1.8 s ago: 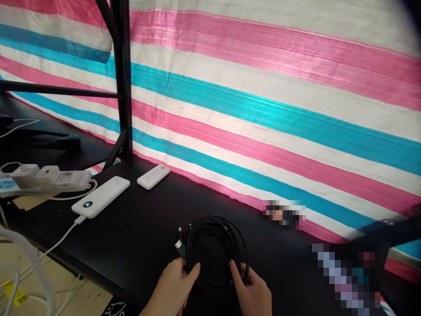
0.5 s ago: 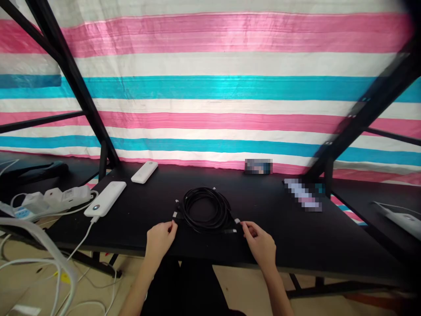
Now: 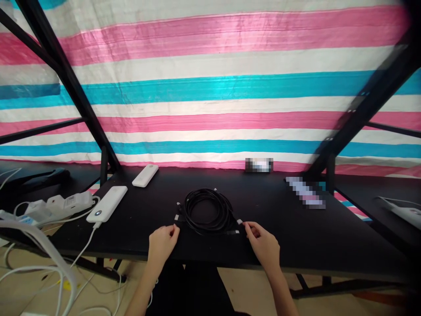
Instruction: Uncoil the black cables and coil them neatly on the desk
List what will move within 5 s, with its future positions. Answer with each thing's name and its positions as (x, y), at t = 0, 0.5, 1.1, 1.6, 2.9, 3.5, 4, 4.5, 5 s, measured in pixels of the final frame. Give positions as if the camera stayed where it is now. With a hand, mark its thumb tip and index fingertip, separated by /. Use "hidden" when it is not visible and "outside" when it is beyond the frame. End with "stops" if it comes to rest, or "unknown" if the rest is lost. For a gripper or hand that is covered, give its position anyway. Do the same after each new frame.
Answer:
left hand: (174, 225)/(173, 239) (174, 225)/(173, 239) (174, 226)/(173, 239) (174, 226)/(172, 238) (174, 225)/(173, 238) (174, 225)/(173, 239) (174, 225)/(173, 239) (174, 229)/(175, 243) (213, 236)/(212, 223)

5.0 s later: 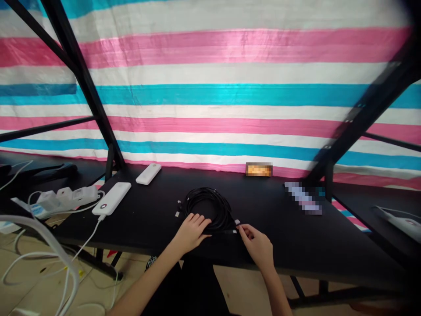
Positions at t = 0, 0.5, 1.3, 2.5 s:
bundle of coiled black cables: (207, 209) (177, 202) (148, 201) (155, 201)
left hand: (211, 233)/(211, 221) (181, 219)/(178, 213) (141, 220)/(148, 210) (86, 191)/(98, 194)
right hand: (240, 227)/(239, 231) (233, 230)/(236, 234) (206, 221)/(209, 230) (208, 220)/(209, 231)

